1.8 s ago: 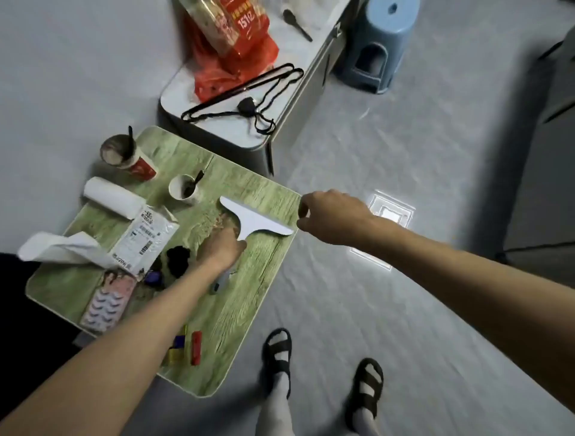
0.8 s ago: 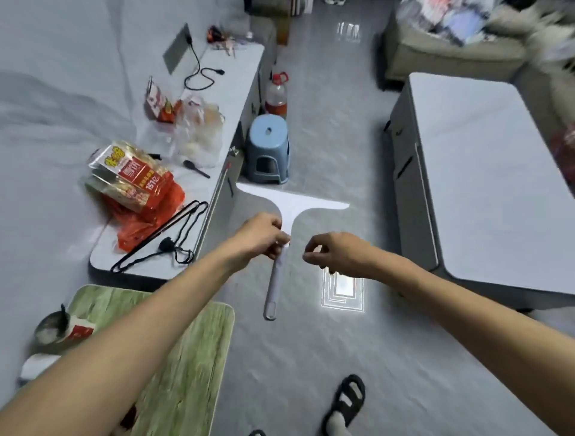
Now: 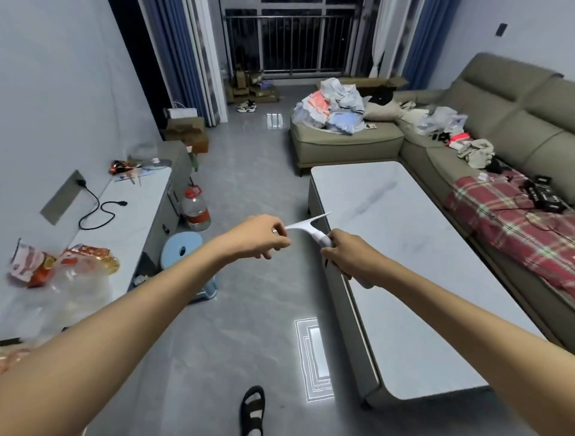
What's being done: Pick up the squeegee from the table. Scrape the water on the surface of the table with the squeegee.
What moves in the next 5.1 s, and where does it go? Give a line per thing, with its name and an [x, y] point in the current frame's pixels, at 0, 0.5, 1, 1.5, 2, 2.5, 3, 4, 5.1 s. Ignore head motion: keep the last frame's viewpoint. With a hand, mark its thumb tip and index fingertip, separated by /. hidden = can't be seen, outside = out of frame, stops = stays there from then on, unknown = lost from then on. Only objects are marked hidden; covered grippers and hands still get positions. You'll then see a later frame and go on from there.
white squeegee: [314, 233] [345, 168] [359, 121] [371, 107] [399, 133] [401, 153] [394, 160] [402, 161] [394, 157]
left hand: [287, 239]/[287, 240] [317, 159]/[316, 159] [340, 116]/[340, 119] [348, 102]/[346, 105] [372, 130]/[370, 131] [367, 169]/[370, 164] [364, 170]/[369, 167] [363, 169]/[369, 166] [352, 158]/[354, 160]
right hand: [326, 249]/[330, 253] [355, 171]/[359, 179] [366, 123]/[368, 128] [372, 109]/[371, 118] [398, 135]/[397, 140] [399, 155]/[402, 155] [393, 163]/[397, 162] [398, 162]/[403, 165] [389, 160]/[394, 161]

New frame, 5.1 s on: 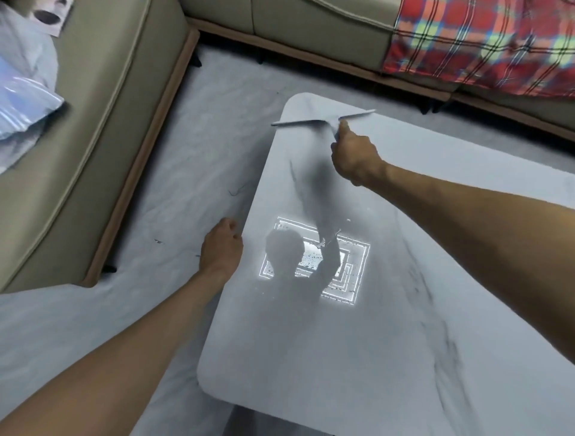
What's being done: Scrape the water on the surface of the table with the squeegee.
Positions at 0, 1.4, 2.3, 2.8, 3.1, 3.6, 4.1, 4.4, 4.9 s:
white squeegee: [332, 123] [415, 161] [380, 230] [275, 228] [309, 310] [240, 286] [223, 404] [237, 394] [319, 372]
left hand: [232, 234]/[232, 222] [270, 258]/[253, 228] [259, 259]/[251, 231] [211, 309]/[207, 287] [207, 337]/[203, 333] [181, 359]/[180, 333] [168, 369]/[173, 366] [179, 373]/[184, 372] [227, 368]/[229, 351]
right hand: [335, 149]/[339, 133] [432, 180]/[430, 165] [423, 251]/[401, 226] [300, 261]/[288, 235] [354, 325]/[327, 301] [272, 323]/[259, 292] [268, 401]/[241, 386] [283, 385]/[257, 377] [368, 371]/[341, 364]

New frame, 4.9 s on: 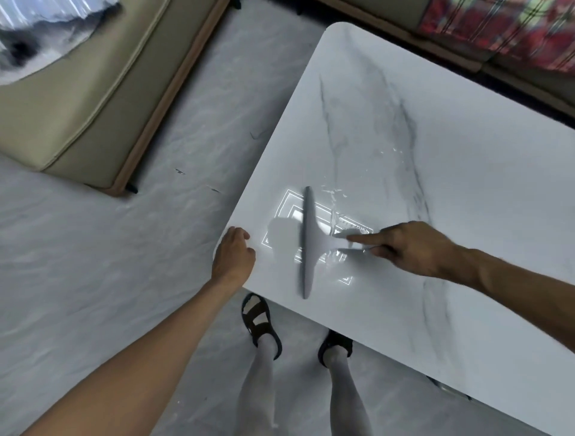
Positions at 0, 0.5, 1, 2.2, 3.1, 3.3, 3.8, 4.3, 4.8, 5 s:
white squeegee: [327, 243] [332, 273] [310, 292] [259, 282] [371, 219] [278, 235] [370, 168] [483, 80] [475, 115] [502, 151]
left hand: [243, 248]/[245, 237] [263, 266]/[263, 254] [263, 255]/[256, 257] [218, 246]/[216, 246] [263, 206]/[263, 223] [231, 206]/[233, 216] [300, 198]/[288, 176] [375, 191]/[346, 135] stops
right hand: [370, 248]/[348, 233] [378, 271]/[354, 262] [342, 287]/[324, 279] [288, 272]/[274, 267] [403, 223]/[387, 213] [307, 228]/[292, 224] [409, 166]/[391, 163] [511, 80]/[497, 88] [503, 134]/[491, 128] [540, 166]/[524, 161]

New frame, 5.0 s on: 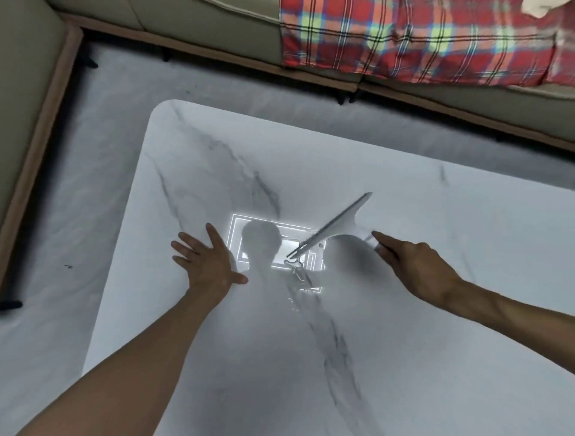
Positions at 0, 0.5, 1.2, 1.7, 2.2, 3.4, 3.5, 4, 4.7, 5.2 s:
white squeegee: [348, 227] [364, 160] [416, 161] [416, 224] [359, 230] [311, 253] [323, 283] [384, 268] [300, 374] [293, 434]
left hand: [250, 277]/[203, 225] [272, 284]/[247, 222] [275, 285]/[256, 219] [275, 284]/[258, 219] [252, 308]/[246, 273] [258, 333]/[232, 305] [259, 336]/[234, 305] [252, 366]/[239, 338] [217, 420]/[212, 389] outside/[191, 415]
right hand: [380, 246]/[372, 232] [378, 187]/[371, 185] [424, 182]/[414, 174] [429, 232]/[416, 224] [383, 253]/[376, 236] [343, 264]/[328, 247] [366, 300]/[347, 282] [418, 281]/[402, 266] [350, 386]/[330, 365] outside/[322, 416]

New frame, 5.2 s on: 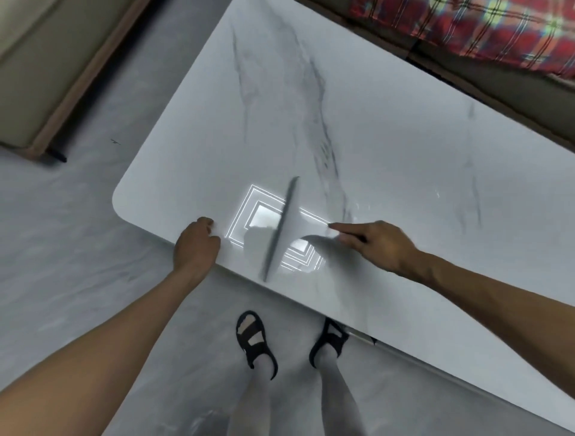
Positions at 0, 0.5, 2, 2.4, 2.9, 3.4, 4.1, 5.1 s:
white squeegee: [301, 228] [307, 253] [454, 320] [415, 320] [332, 305] [385, 274] [417, 291] [430, 206]
left hand: [209, 236]/[210, 220] [235, 257]/[236, 229] [350, 298]/[346, 269] [346, 298]/[342, 273] [287, 257]/[282, 267] [314, 279]/[320, 259] [332, 276]/[324, 259] [370, 219]/[363, 207]
right hand: [341, 232]/[328, 223] [352, 259]/[338, 250] [502, 326]/[479, 311] [451, 320]/[433, 309] [363, 299]/[347, 290] [424, 279]/[408, 269] [448, 292]/[428, 282] [476, 205]/[459, 201]

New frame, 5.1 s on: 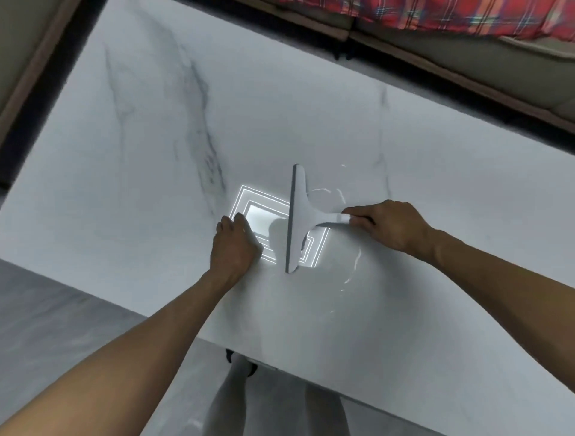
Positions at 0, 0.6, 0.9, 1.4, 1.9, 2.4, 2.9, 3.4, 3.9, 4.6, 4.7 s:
white squeegee: [314, 218] [397, 118] [382, 93] [412, 132] [295, 146] [428, 156] [435, 139] [516, 123] [493, 212] [412, 191] [442, 222]
left hand: [246, 237]/[244, 223] [315, 230]/[280, 174] [314, 229]/[277, 173] [289, 212]/[277, 185] [250, 202]/[240, 187] [337, 229]/[316, 169] [340, 232]/[317, 170] [341, 228]/[319, 168] [329, 216]/[320, 189] [323, 214]/[310, 198] [325, 230]/[314, 218]
right hand: [359, 214]/[348, 209] [428, 121]/[420, 125] [398, 114]/[393, 111] [434, 145]/[426, 147] [326, 165]/[316, 153] [471, 167]/[455, 161] [454, 167]/[452, 158] [518, 145]/[508, 140] [504, 235]/[495, 230] [452, 225]/[440, 205] [485, 252]/[471, 232]

